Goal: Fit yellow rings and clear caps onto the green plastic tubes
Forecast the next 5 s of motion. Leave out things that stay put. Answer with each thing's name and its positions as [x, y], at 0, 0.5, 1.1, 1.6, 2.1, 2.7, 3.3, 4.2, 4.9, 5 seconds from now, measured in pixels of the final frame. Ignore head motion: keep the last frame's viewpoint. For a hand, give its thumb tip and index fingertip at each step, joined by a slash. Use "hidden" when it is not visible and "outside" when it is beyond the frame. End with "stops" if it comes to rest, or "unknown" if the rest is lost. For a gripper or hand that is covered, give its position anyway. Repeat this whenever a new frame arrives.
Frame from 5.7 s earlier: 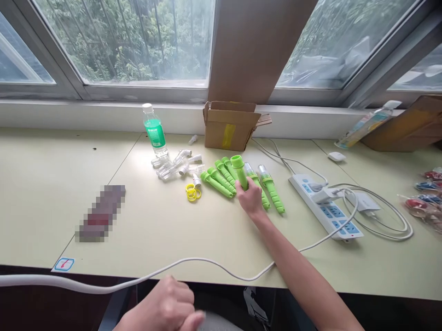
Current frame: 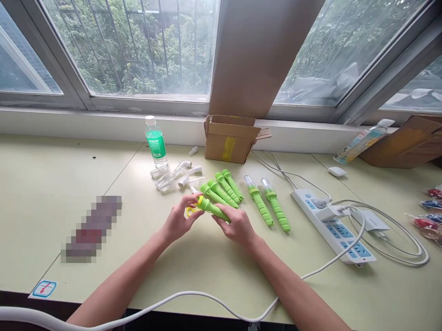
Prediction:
green plastic tube: [216, 211] [214, 213] [214, 215] [215, 215] [214, 216] [214, 221] [216, 222] [214, 219] stops
right hand: [215, 217]/[213, 208] [215, 219]/[205, 203] [214, 221]/[206, 201] [214, 222]/[206, 200] [213, 222]/[206, 201] [212, 221]/[206, 200] [212, 228]/[206, 199] [213, 215]/[205, 216] [214, 213]/[211, 218] [215, 212]/[212, 219]

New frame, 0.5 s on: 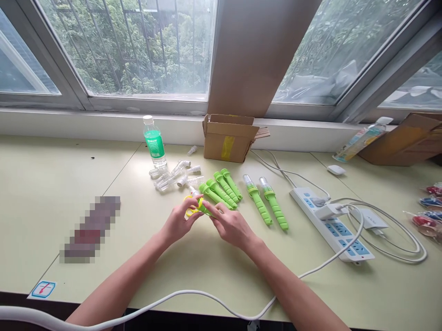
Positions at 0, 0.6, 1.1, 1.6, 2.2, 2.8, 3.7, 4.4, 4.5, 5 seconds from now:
green plastic tube: [213, 212] [213, 214] [214, 214] [213, 215] [213, 220] [215, 221] [213, 218] stops
right hand: [214, 218]/[204, 202] [213, 221]/[205, 201] [213, 222]/[205, 199] [212, 222]/[205, 200] [211, 220]/[205, 200] [211, 228]/[205, 199] [212, 214]/[204, 215] [212, 212]/[210, 218] [214, 212]/[211, 219] [209, 217]/[208, 225]

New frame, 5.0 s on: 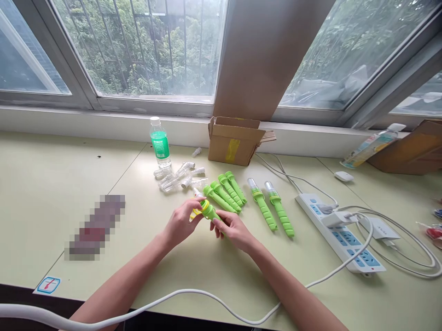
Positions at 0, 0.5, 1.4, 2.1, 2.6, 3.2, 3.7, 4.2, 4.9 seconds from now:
green plastic tube: [217, 220] [217, 219] [219, 215] stops
yellow ring: [206, 207] [205, 206] [207, 203] [206, 205] [206, 206] [206, 205] [208, 205] stops
right hand: [213, 220]/[212, 228] [215, 218]/[211, 223] [216, 217]/[213, 217] [214, 218]/[208, 214] [214, 220]/[209, 215] [213, 223]/[209, 214] [214, 221]/[217, 216] stops

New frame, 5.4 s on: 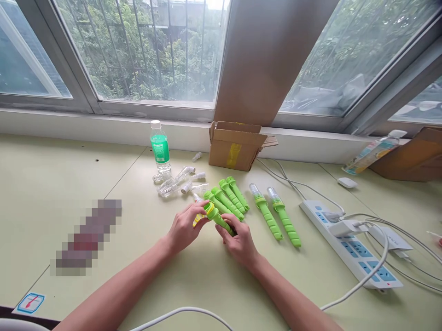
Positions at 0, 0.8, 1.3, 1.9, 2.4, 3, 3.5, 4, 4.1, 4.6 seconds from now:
right hand: [218, 227]/[218, 223] [215, 231]/[220, 226] [218, 226]/[213, 221] [218, 227]/[216, 221] [219, 226]/[213, 219] [216, 231]/[217, 223] [218, 227]/[221, 234] [218, 228]/[217, 223] stops

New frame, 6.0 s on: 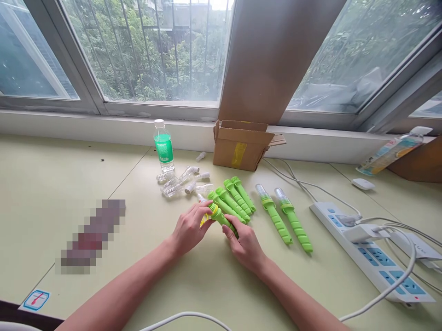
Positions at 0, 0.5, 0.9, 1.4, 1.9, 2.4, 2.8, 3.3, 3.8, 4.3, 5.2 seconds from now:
right hand: [225, 227]/[221, 219] [221, 234]/[221, 223] [222, 230]/[220, 224] [220, 235]/[222, 226] [224, 229]/[217, 224] [223, 230]/[220, 222] [224, 229]/[220, 228] [223, 229]/[218, 224] [222, 231]/[218, 228] [224, 228]/[217, 220] [223, 231]/[223, 236]

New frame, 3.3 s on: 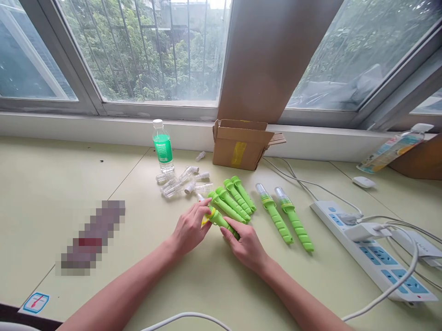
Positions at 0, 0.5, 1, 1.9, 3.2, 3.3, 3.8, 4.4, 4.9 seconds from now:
right hand: [224, 229]/[218, 224] [223, 231]/[219, 228] [224, 228]/[217, 220] [223, 231]/[224, 236] [223, 228]/[221, 233] [220, 232]/[220, 223] [223, 227]/[223, 234] [224, 227]/[221, 228] [225, 225]/[223, 228]

